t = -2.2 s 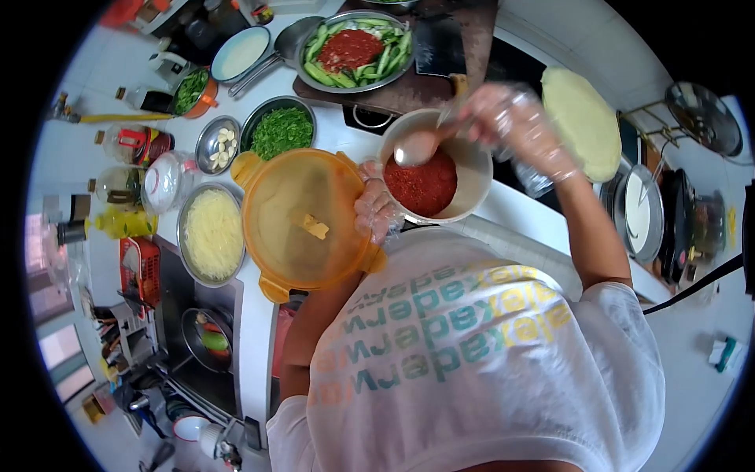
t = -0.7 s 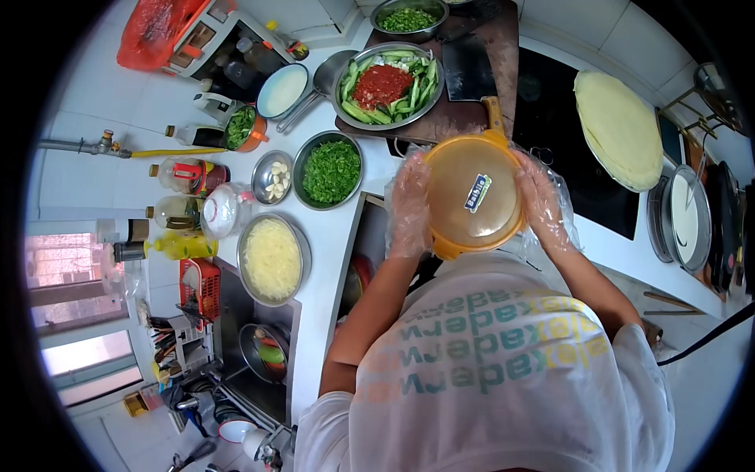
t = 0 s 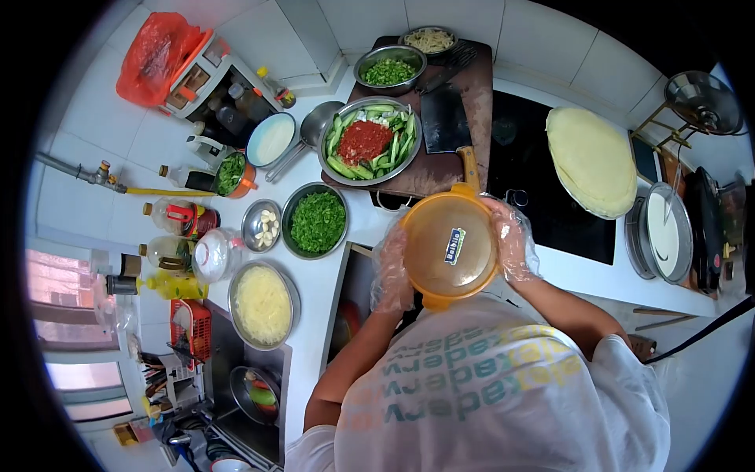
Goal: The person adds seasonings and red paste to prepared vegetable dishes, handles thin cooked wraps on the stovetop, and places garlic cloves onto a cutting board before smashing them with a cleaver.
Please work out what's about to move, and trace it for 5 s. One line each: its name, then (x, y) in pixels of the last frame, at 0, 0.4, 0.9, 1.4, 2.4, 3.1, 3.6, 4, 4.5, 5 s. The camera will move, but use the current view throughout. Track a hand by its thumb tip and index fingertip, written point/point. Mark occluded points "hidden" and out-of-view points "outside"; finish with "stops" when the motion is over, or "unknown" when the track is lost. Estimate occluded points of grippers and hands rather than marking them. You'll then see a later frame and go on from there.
orange plastic lid: (451, 245) (451, 244) (447, 245) (448, 255) (414, 344) (357, 278) hidden hidden hidden hidden
round tub of red chili paste: (451, 249) (450, 246) (448, 246) (450, 256) (416, 345) (357, 281) hidden hidden hidden hidden
metal-edged cabinet door: hidden hidden hidden hidden (405, 283) (418, 274) (420, 269) (422, 268) (419, 279) (401, 305)
cabinet door with red-lined hanging bin: (337, 398) (337, 398) (337, 398) (337, 398) (337, 398) (337, 398) (337, 398) (337, 398) (337, 398) (353, 404)
left hand: (403, 231)/(415, 217) (418, 257)/(397, 226) (448, 285)/(435, 254) (416, 282)/(401, 255) (393, 371)/(391, 370) (354, 298)/(355, 297) (339, 300)/(341, 295) (347, 299)/(349, 296) (398, 352)/(399, 349) (380, 397)/(381, 392)
right hand: (493, 213)/(480, 204) (495, 205)/(487, 186) (470, 209)/(462, 187) (472, 215)/(466, 201) (467, 313)/(460, 306) (487, 311)/(486, 290) (483, 308)/(482, 292) (487, 308)/(485, 294) (482, 322)/(486, 313) (444, 349)/(455, 343)

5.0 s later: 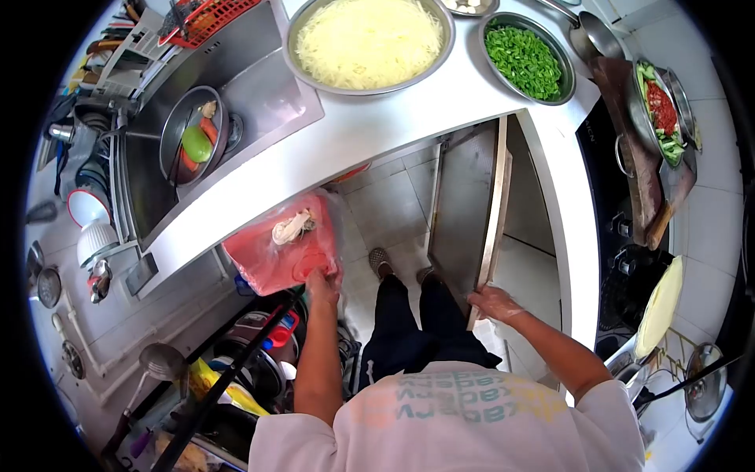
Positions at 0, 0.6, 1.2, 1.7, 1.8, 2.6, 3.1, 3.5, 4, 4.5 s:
metal-edged cabinet door: (470, 212) (352, 220) (353, 168) hidden hidden hidden hidden hidden hidden hidden
cabinet door with red-lined hanging bin: (285, 245) (300, 297) (289, 255) (289, 233) (289, 233) (289, 233) (289, 233) hidden hidden hidden
thin pale yellow wraps: (658, 309) (658, 309) (658, 309) (658, 309) (658, 309) (658, 309) (658, 309) (658, 309) (659, 311) (649, 296)
left hand: (322, 265)/(327, 261) (328, 322)/(327, 316) (324, 268)/(324, 265) (319, 252)/(326, 251) (323, 258)/(332, 255) unknown
right hand: (466, 298)/(471, 300) (364, 248)/(370, 266) (352, 207)/(358, 194) (381, 201)/(378, 189) (414, 226)/(412, 215) (519, 402)/(518, 398) (480, 439)/(476, 435) (483, 445)/(483, 438) (649, 373)/(649, 368) (653, 341)/(651, 341)

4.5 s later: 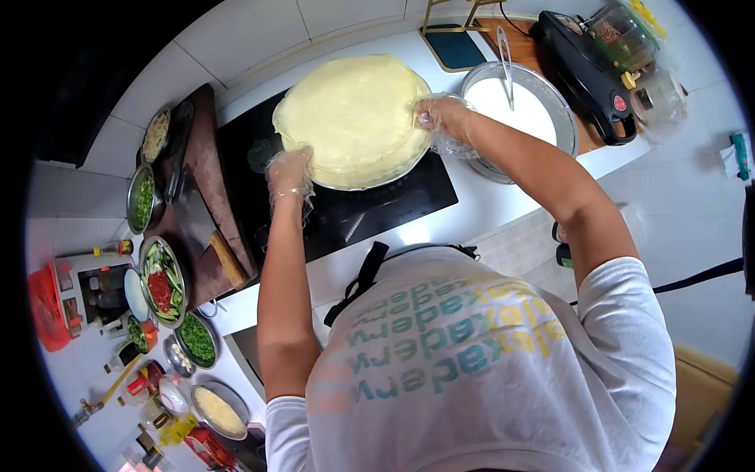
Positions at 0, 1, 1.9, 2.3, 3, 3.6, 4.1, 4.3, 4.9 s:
thin pale yellow wraps: (353, 120) (334, 95) (342, 66) (359, 124) (359, 124) (360, 124) (357, 121) (357, 123) (366, 124)
left hand: (308, 150)/(302, 156) (284, 105)/(283, 103) (257, 73)/(256, 71) (304, 140)/(300, 143) (294, 129)/(288, 123) (288, 132)/(284, 128) (314, 126)/(304, 104) (338, 139)/(328, 110) (336, 85)/(331, 68)
right hand: (410, 103)/(411, 107) (374, 40)/(373, 45) (426, 16)/(421, 19) (419, 107)/(420, 104) (418, 97)/(416, 88) (431, 105)/(435, 85) (397, 110)/(395, 86) (379, 126)/(378, 97) (369, 159)/(361, 125)

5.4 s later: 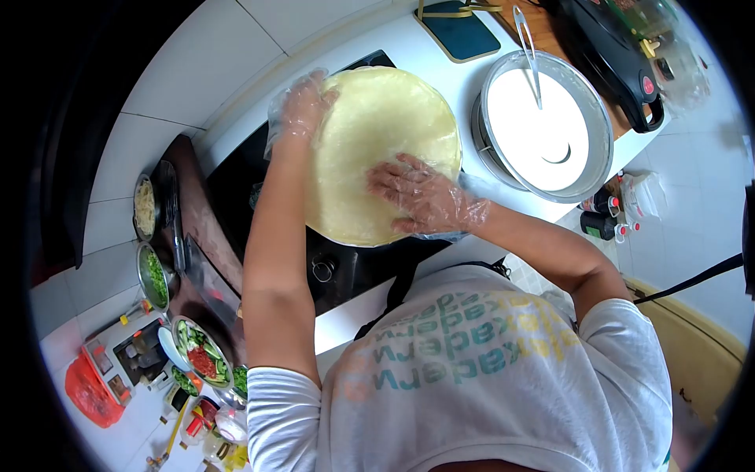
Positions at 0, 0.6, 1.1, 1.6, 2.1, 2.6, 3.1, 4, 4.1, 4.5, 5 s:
left hand: (334, 91)/(323, 72) (338, 102)/(329, 80) (383, 196)/(377, 184) (657, 353)/(653, 363) (674, 306)/(672, 310) (665, 258)/(662, 256) (639, 206)/(635, 198) (613, 136)/(611, 121) (607, 105)/(600, 91) (634, 168)/(630, 156) (621, 173)/(615, 157)
right hand: (396, 227)/(373, 187) (396, 250)/(374, 220) (529, 228)/(525, 214) unknown

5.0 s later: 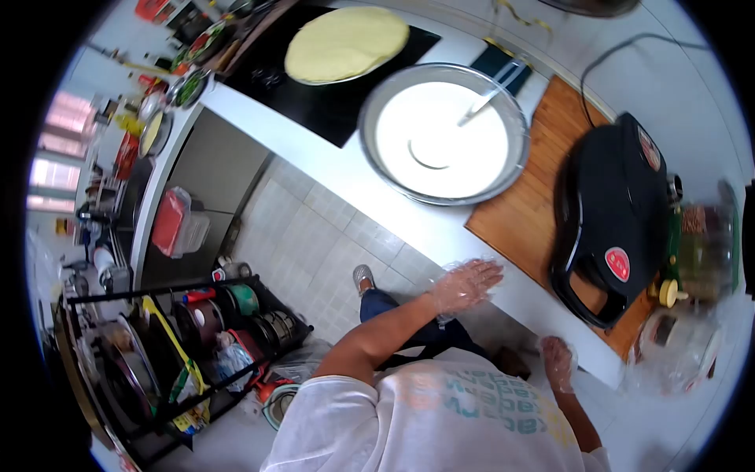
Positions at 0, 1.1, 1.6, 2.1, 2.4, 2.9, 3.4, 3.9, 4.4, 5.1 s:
steel bowl of cucumber with red paste: (208, 42) (208, 42) (208, 42) (208, 42) (208, 42) (208, 42) (205, 42) (210, 41) (226, 40) (176, 76)
left hand: (487, 299)/(501, 279) (219, 221)/(220, 219) (177, 173)/(177, 169) (149, 154)/(152, 160) (149, 152)/(152, 151) (149, 157)/(150, 157) (144, 158)/(146, 159) (128, 159)/(128, 165) (138, 129)/(138, 128) (177, 109)/(182, 109)
right hand: (547, 344)/(546, 343) (302, 210)/(309, 206) (218, 119)/(219, 118) (179, 106)/(180, 104) (168, 99)/(169, 99) (175, 84)/(178, 85) (191, 57)/(193, 61) (202, 54)/(201, 58) (223, 51)/(222, 53) (176, 76)/(178, 79)

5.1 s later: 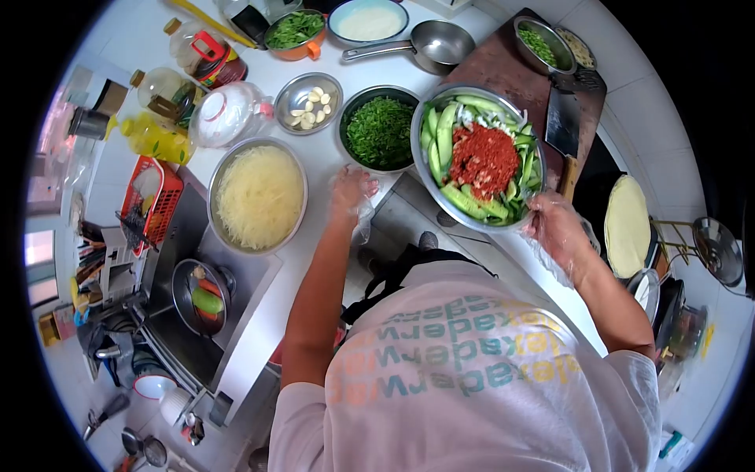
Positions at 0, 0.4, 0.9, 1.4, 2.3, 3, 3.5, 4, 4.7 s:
steel bowl of cucumber with red paste: (479, 158) (479, 189) (428, 190) (391, 179) (384, 155) stops
steel bowl of chopped chives: (380, 130) (390, 97) (389, 88) stops
small steel bowl: (308, 104) (308, 104) (309, 100) (296, 88) (481, 96) (527, 80) (551, 68) (456, 58) (364, 180)
peeled garlic cloves: (311, 109) (311, 109) (313, 106) (299, 91) (478, 107) (525, 91) (563, 106) (559, 104) (527, 96)
left hand: (356, 167)/(347, 161) (369, 128)/(371, 127) (313, 120)/(316, 117) (287, 106)/(287, 106) (451, 99)/(450, 96) (505, 90)/(503, 54) (521, 81)/(540, 47) (439, 89)/(416, 72) (346, 217)/(335, 201)
right hand: (530, 197)/(523, 199) (526, 227)/(522, 228) (473, 217)/(470, 220) (432, 197)/(431, 203) (548, 263)/(545, 254) (590, 210)/(588, 200) (587, 203)/(583, 196) (594, 179)/(592, 166) (524, 104)/(520, 91)

